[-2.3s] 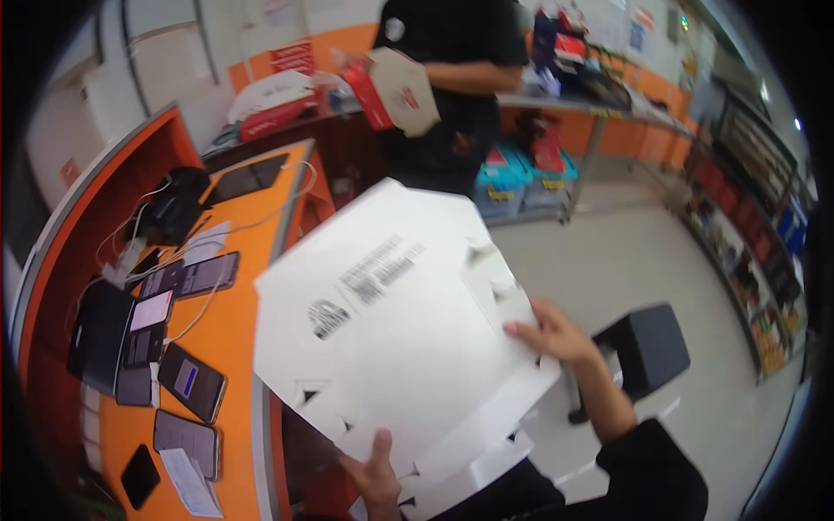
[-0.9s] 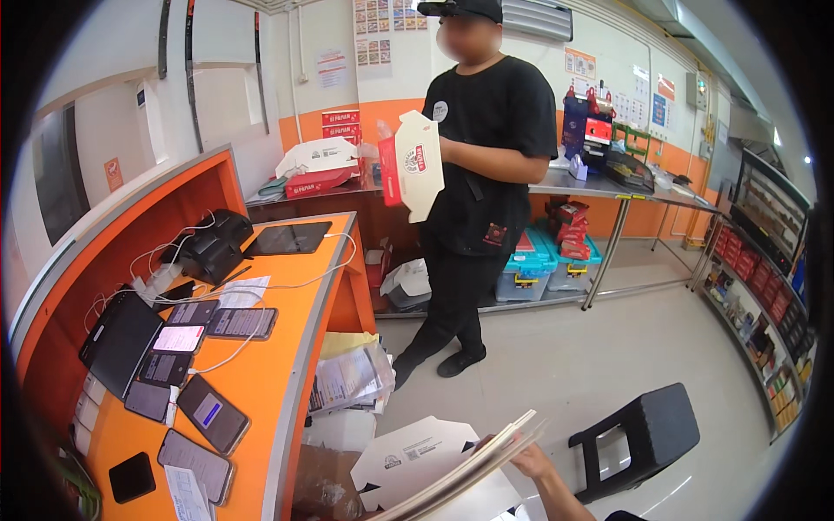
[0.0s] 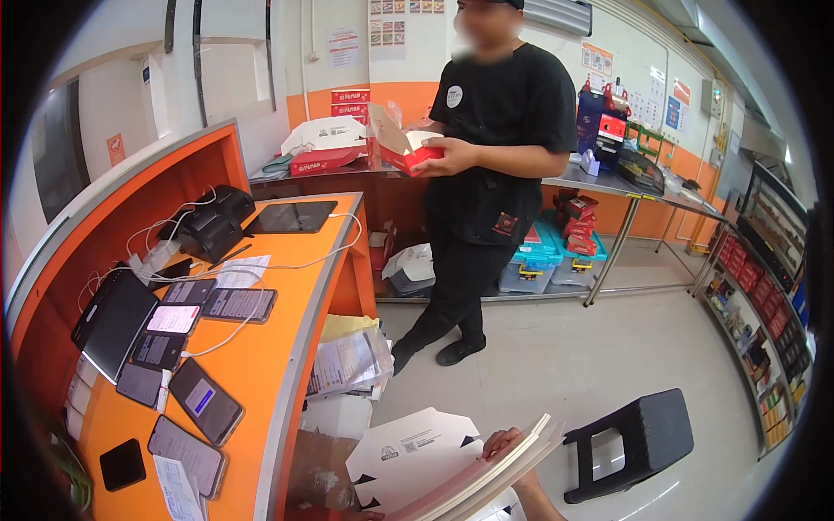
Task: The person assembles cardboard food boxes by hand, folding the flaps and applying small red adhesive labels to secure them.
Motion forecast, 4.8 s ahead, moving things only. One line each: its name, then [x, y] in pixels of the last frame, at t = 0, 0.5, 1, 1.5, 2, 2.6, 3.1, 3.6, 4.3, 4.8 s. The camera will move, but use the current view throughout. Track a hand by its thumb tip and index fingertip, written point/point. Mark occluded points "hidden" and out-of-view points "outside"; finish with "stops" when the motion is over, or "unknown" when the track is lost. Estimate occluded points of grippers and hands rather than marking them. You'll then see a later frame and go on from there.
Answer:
stack of flat white cardboard box blanks: [482, 482] [471, 479] [479, 474] [479, 472] [463, 472] [505, 456] [491, 467] [454, 471] [414, 436] [423, 461]
left hand: [378, 512]/[361, 497] [378, 516]/[369, 505] [386, 516]/[381, 507] [395, 518]/[393, 511] [382, 520]/[379, 509] outside [383, 515]/[365, 510] [389, 513]/[358, 504] [390, 510]/[340, 490] outside/[361, 506]
right hand: [501, 450]/[500, 448] [505, 442]/[500, 448] [514, 437]/[500, 448] [511, 440]/[502, 443] [515, 442]/[505, 433] [508, 439]/[507, 430] [503, 445]/[491, 443] [498, 460]/[494, 446] [489, 430]/[486, 424] [483, 449]/[475, 434]

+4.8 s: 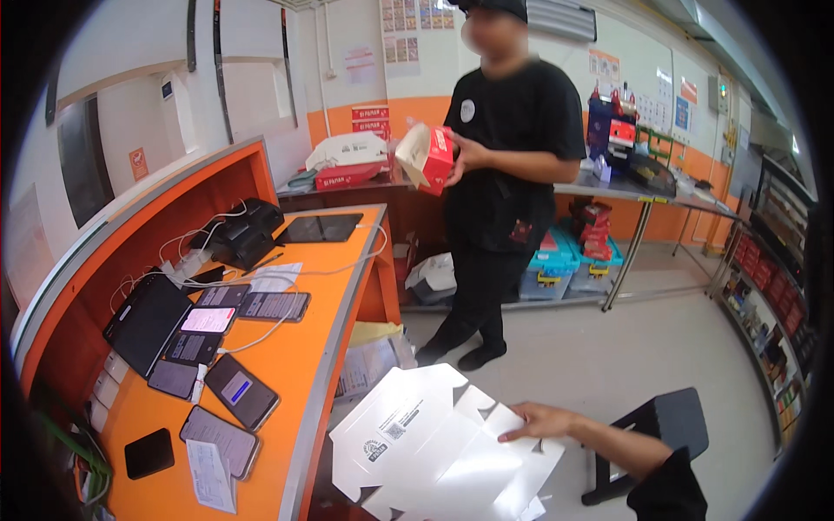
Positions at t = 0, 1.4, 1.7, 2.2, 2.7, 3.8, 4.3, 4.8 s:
stack of flat white cardboard box blanks: [443, 453] [453, 491] [453, 492] [454, 500] [448, 511] [455, 506] [453, 504] [446, 509]
left hand: [416, 516]/[382, 497] [456, 460]/[448, 437] [455, 462]/[449, 444] [451, 459]/[453, 451] [448, 468]/[452, 457] [468, 469]/[459, 451] [470, 460]/[468, 446] [459, 464]/[456, 460]
right hand: [500, 440]/[493, 427] [470, 455]/[443, 441] [471, 455]/[457, 448] [464, 463]/[465, 461] [467, 465]/[465, 455] [501, 433]/[491, 403] [515, 447]/[502, 431] [508, 450]/[496, 442]

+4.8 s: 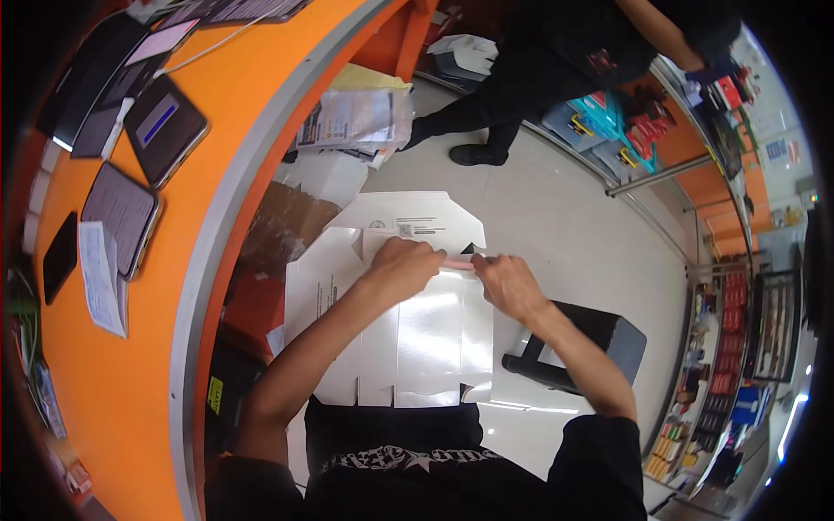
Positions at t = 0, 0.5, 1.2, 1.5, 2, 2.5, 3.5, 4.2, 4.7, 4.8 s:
stack of flat white cardboard box blanks: [394, 326] [392, 324] [401, 320] [401, 323] [402, 329] [396, 327] [404, 312] [405, 306] stops
left hand: [429, 274]/[427, 266] [438, 269]/[436, 255] [390, 267]/[386, 231] [392, 269]/[391, 236] [385, 269]/[387, 227] [386, 272]/[396, 241] [377, 285]/[392, 260] [390, 287]/[397, 272] stops
right hand: [488, 281]/[478, 264] [485, 285]/[483, 261] [488, 267]/[481, 242] [491, 269]/[484, 246] [503, 275]/[496, 261] [493, 274]/[481, 254] [480, 284]/[465, 263] [482, 293]/[472, 274] [430, 283]/[424, 259] [431, 281]/[424, 261]

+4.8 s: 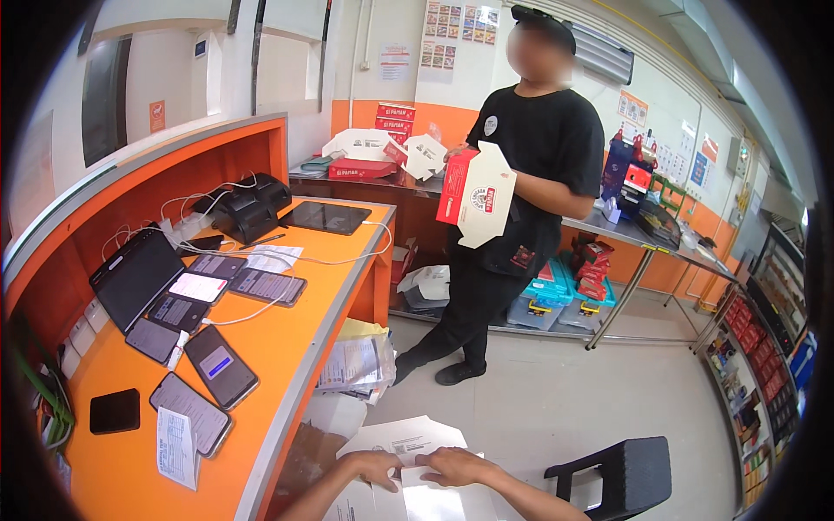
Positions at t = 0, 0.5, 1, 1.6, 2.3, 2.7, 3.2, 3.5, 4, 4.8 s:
left hand: [397, 489]/[400, 476] [394, 494]/[392, 484] [386, 500]/[392, 490] [392, 505]/[394, 494] [390, 488]/[390, 477] [394, 491]/[392, 479] [397, 488]/[399, 474] [397, 481]/[396, 461] [320, 493]/[306, 475] [339, 520]/[319, 494]
right hand: [427, 479]/[418, 467] [427, 483]/[418, 468] [426, 485]/[417, 473] [423, 485]/[417, 475] [478, 479]/[495, 455] [469, 513]/[488, 492] [479, 505]/[490, 482] [481, 505]/[485, 487] [475, 504]/[480, 486] [494, 481]/[498, 457]

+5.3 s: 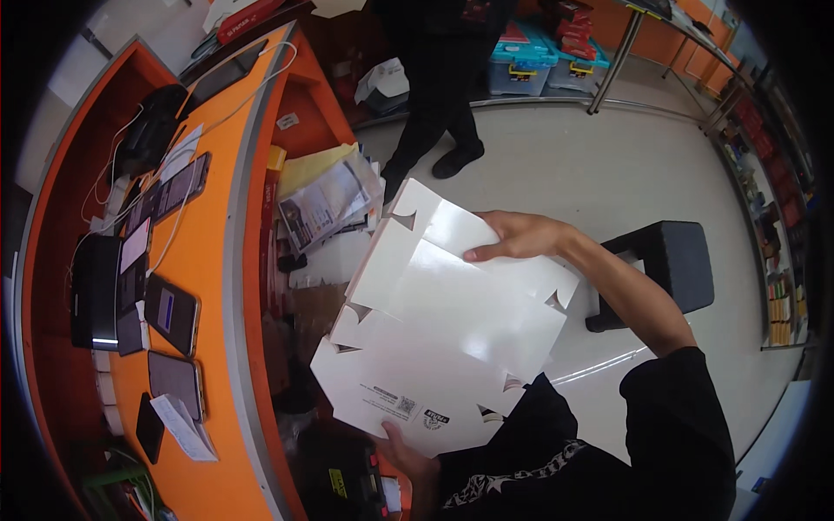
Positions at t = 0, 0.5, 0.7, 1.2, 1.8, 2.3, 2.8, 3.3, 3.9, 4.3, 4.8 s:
stack of flat white cardboard box blanks: [443, 319] [433, 329] [447, 332] [455, 342] [461, 332] [462, 347] [449, 359] [456, 360] [454, 357] [435, 347] [451, 241]
left hand: [385, 422]/[367, 405] [366, 421]/[370, 405] [429, 432]/[424, 417] [421, 286]/[394, 249] [422, 284]/[422, 259] [423, 289]/[429, 263] [417, 295]/[418, 270] [418, 314]/[419, 304] [438, 327]/[422, 301] [405, 295]/[389, 272] [352, 266]/[347, 257]
right hand: [469, 261]/[459, 240] [464, 274]/[441, 253] [460, 261]/[436, 249] [446, 279]/[420, 250] [462, 267]/[446, 252] [461, 280]/[441, 259] [460, 276]/[431, 263] [451, 306]/[442, 296] [440, 345]/[439, 292] [496, 293]/[507, 246] [616, 320]/[592, 257]

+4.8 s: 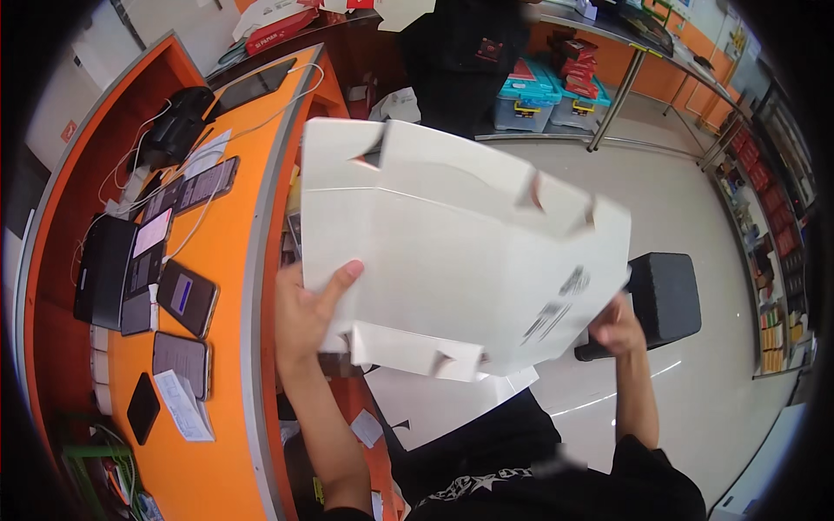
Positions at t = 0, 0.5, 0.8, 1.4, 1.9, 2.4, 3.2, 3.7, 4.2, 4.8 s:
stack of flat white cardboard box blanks: [450, 254] [456, 334] [442, 338] [443, 367] [451, 377] [460, 394] [454, 365] [449, 342] stops
left hand: [363, 266]/[358, 261] [490, 447]/[491, 435] [475, 365]/[461, 344] [472, 384]/[467, 358] [477, 394]/[467, 374] [469, 411]/[452, 387] [420, 347]/[375, 300] [409, 299]/[399, 283] [384, 329]/[372, 309] [393, 331]/[378, 316]
right hand: [596, 332]/[576, 278] [458, 267]/[431, 251] [442, 275]/[415, 262] [466, 334]/[442, 324] [467, 373]/[451, 359] [480, 427]/[464, 412] [472, 325]/[445, 315] [511, 352]/[534, 311] [515, 345]/[526, 318] [505, 345]/[520, 319]

